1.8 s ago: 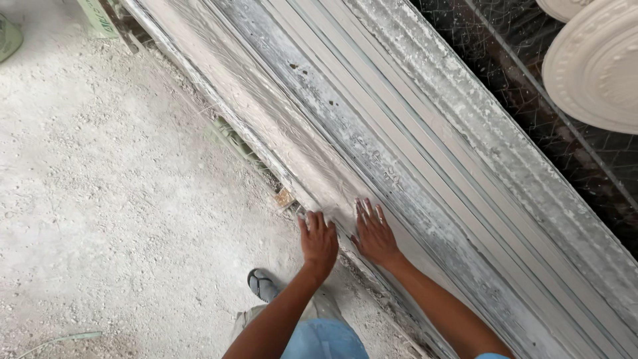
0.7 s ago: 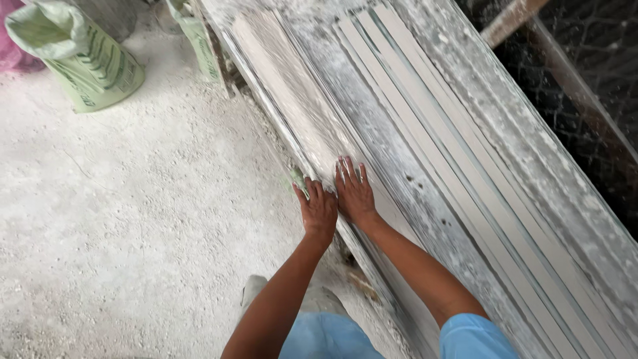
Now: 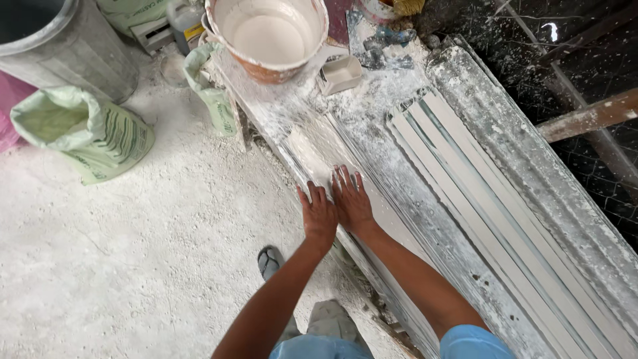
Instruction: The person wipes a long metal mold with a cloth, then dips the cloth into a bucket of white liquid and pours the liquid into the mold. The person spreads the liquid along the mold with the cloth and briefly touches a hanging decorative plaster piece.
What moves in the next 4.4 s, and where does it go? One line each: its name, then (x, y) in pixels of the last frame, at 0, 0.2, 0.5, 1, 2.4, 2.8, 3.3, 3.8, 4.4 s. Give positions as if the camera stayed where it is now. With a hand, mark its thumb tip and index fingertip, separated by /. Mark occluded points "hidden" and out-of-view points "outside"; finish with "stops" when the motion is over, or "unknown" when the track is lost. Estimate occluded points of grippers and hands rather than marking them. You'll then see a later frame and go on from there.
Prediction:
left hand: (326, 220)/(318, 205) (320, 174)/(315, 170) (323, 209)/(323, 201) (292, 176)/(289, 157) (307, 223)/(307, 210) (363, 336)/(360, 325) outside outside outside
right hand: (332, 201)/(334, 172) (325, 182)/(328, 155) (340, 205)/(347, 174) (299, 155)/(302, 128) (388, 251)/(407, 238) (440, 329)/(458, 313) outside outside outside

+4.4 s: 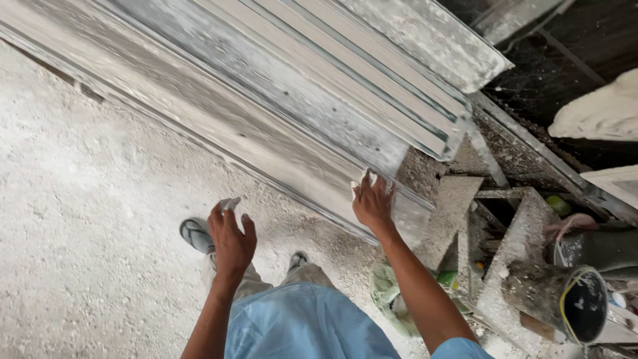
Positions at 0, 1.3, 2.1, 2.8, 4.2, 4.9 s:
left hand: (245, 217)/(235, 199) (262, 264)/(247, 247) (172, 236)/(153, 223) outside outside outside
right hand: (355, 188)/(369, 171) (366, 224)/(370, 192) (224, 142)/(218, 105) (40, 35)/outside outside outside

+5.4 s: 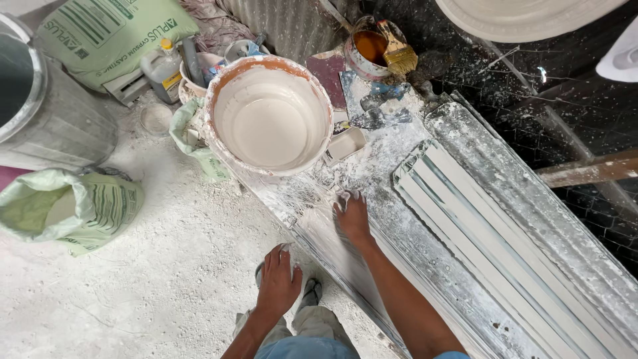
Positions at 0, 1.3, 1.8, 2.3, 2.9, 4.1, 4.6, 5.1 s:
left hand: (298, 267)/(287, 249) (298, 262)/(290, 243) (302, 264)/(295, 246) (300, 260)/(295, 241) (289, 275)/(279, 254) outside outside outside
right hand: (334, 203)/(339, 194) (320, 226)/(326, 210) (332, 241)/(338, 217) (345, 228)/(348, 220) (340, 221)/(338, 199) outside outside outside

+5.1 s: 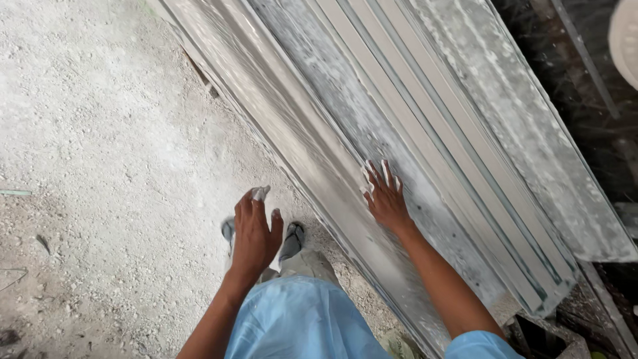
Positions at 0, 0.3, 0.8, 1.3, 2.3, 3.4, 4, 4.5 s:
left hand: (277, 213)/(264, 188) (315, 268)/(305, 243) (362, 340)/(355, 316) outside/(431, 339) outside/(414, 348) (241, 265)/(222, 244) (175, 150)/(154, 128) (189, 64)/(182, 39)
right hand: (366, 193)/(367, 167) (401, 237)/(403, 212) (447, 296)/(450, 274) (463, 325)/(471, 302) outside/(467, 338) (391, 178)/(389, 184) (283, 83)/(284, 90) (278, 66)/(283, 60)

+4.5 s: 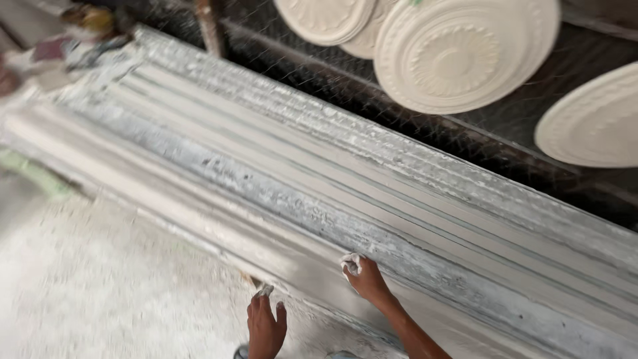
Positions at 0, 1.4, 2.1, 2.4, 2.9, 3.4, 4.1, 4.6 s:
short piece of green string: hidden hidden outside (349, 185) (240, 246) (115, 231) (46, 178) (69, 142)
left hand: (281, 304)/(269, 287) outside outside/(445, 5) (341, 174)/(337, 179) (218, 235)/(216, 242) (93, 230)/(88, 237) (20, 172)/(21, 169) (50, 132)/(52, 132)
right hand: (345, 268)/(344, 262) (434, 122)/(431, 119) (425, 135)/(428, 129) (356, 209)/(361, 201) (255, 255)/(259, 253) (130, 231)/(136, 222) (70, 194)/(73, 189) (62, 164)/(85, 147)

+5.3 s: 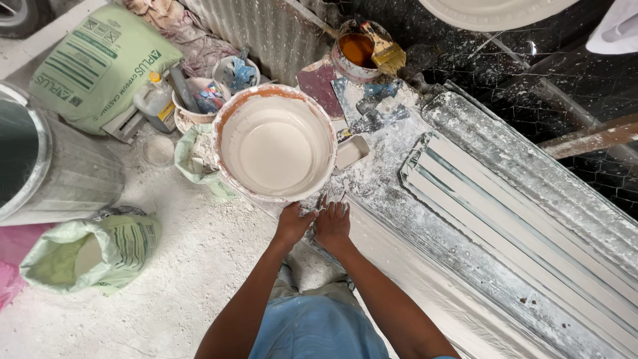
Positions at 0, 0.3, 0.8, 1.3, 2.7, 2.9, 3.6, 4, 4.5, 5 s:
short piece of green string: (317, 208) (316, 206) (326, 217) (321, 223) hidden hidden hidden hidden hidden hidden
left hand: (318, 211)/(310, 207) (312, 204)/(307, 194) (317, 214)/(310, 207) (311, 218)/(306, 211) (340, 245)/(332, 241) (343, 245)/(336, 235) (341, 242)/(335, 228) (343, 240)/(333, 231) (346, 239)/(337, 224) (345, 238)/(337, 222)
right hand: (314, 226)/(325, 202) (320, 218)/(323, 210) (344, 229)/(355, 205) (337, 227)/(349, 227) (353, 240)/(358, 239) (379, 257)/(387, 259) (349, 211)/(352, 202) (350, 206)/(357, 206) (350, 197)/(358, 197) (349, 249)/(353, 222)

